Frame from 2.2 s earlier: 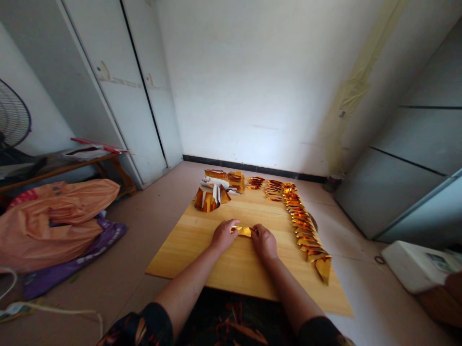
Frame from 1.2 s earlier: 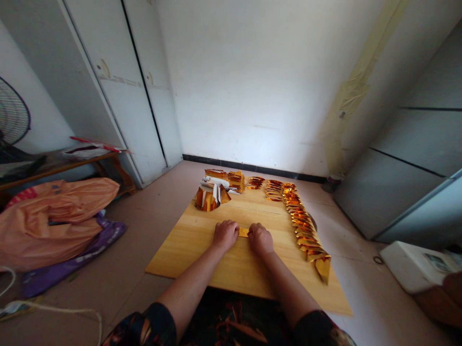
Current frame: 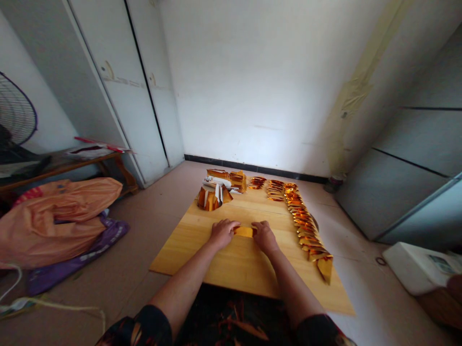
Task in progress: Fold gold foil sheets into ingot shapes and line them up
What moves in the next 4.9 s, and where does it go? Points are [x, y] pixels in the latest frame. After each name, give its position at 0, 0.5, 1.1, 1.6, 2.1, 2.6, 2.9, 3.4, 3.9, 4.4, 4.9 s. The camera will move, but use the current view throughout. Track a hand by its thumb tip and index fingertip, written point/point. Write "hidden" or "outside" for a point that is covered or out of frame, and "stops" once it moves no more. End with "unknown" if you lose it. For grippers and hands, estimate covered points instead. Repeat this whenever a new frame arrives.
left hand: [231, 230]/[239, 225] [230, 232]/[237, 226] [230, 233]/[238, 226] [232, 234]/[238, 230] [232, 234]/[238, 233] [236, 239]/[238, 242] [237, 235]/[237, 241] [236, 233]/[235, 239] [232, 233]/[232, 236] [240, 237]/[244, 238] [237, 239]/[242, 238]
right hand: [257, 231]/[252, 224] [257, 234]/[252, 230] [258, 234]/[253, 233] [258, 236]/[253, 235] [258, 235]/[253, 235] [258, 241]/[255, 243] [256, 235]/[257, 240] [255, 233]/[256, 237] stops

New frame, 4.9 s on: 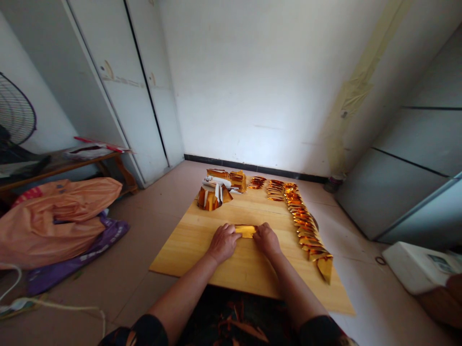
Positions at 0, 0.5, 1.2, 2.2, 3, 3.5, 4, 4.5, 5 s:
right hand: [257, 233]/[257, 235] [253, 233]/[251, 233] [248, 236]/[252, 234] [259, 235]/[254, 234] [259, 234]/[256, 232] [255, 236]/[254, 235] [258, 236]/[256, 237] [255, 239]/[254, 237] [257, 244]/[252, 240]

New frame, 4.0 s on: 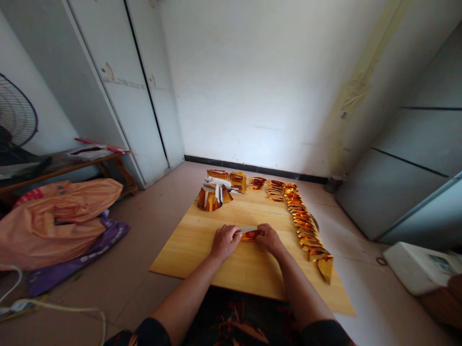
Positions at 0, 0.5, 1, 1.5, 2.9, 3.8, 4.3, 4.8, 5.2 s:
gold foil sheet: [247, 233] [246, 233] [246, 236] [245, 238] [246, 241] [245, 241] [244, 245] stops
left hand: [240, 234]/[241, 232] [236, 239]/[239, 236] [231, 238]/[240, 240] [232, 240]/[240, 241] [235, 239]/[241, 241] [235, 242]/[240, 245] [234, 243]/[244, 236] [239, 239]/[238, 244] [239, 239]/[239, 239]
right hand: [258, 237]/[256, 238] [255, 240]/[254, 238] [257, 244]/[253, 241] [257, 238]/[253, 240] [262, 236]/[256, 227] [256, 238]/[249, 233] [252, 244]/[244, 240] [253, 236]/[251, 236] [246, 234]/[251, 233]

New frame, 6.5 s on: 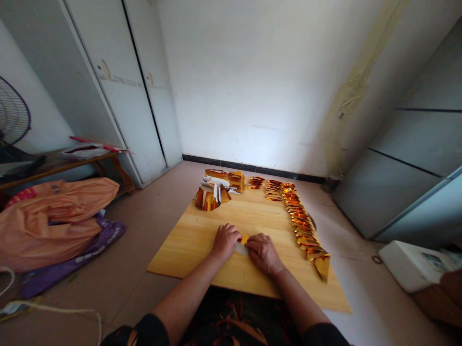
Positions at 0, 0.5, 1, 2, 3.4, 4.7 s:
left hand: [239, 237]/[241, 242] [237, 253]/[242, 247] [239, 247]/[241, 249] stops
right hand: [251, 249]/[244, 248] [248, 251]/[244, 249] [248, 249]/[245, 248] [251, 245]/[249, 245] [244, 251]/[241, 249] [247, 241]/[245, 248]

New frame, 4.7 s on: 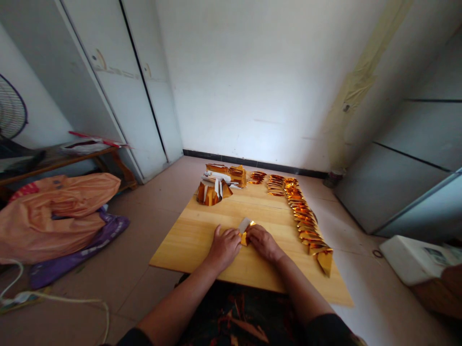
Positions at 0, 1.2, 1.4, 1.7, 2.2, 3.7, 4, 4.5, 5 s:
right hand: [249, 235]/[247, 242] [247, 234]/[248, 238] [247, 234]/[248, 237] [248, 234]/[248, 237] [253, 236]/[249, 237] [247, 246]/[247, 248] [248, 242]/[249, 247] [253, 243]/[251, 244] [253, 243]/[250, 244]

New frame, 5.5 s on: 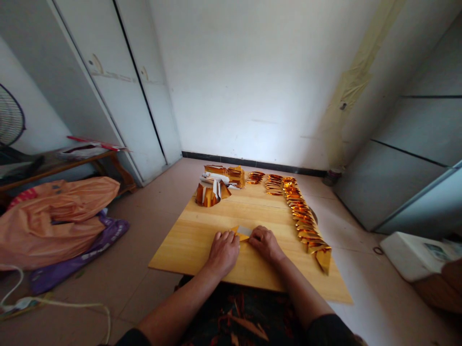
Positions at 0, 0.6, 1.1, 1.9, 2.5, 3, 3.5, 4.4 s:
gold foil sheet: [243, 235] [240, 236] [240, 235] [240, 235] [236, 234] stops
left hand: [238, 244]/[239, 241] [237, 248]/[241, 245] [236, 247]/[243, 240] [238, 249]/[244, 241] [231, 237]/[232, 237] [230, 237]/[231, 237] [231, 240]/[230, 240] [229, 242]/[231, 241]
right hand: [251, 238]/[251, 242] [249, 233]/[251, 236] [248, 234]/[251, 235] [249, 235]/[250, 233] [241, 253]/[235, 250] [239, 249]/[237, 246] [239, 246]/[233, 248] [238, 242]/[237, 246]

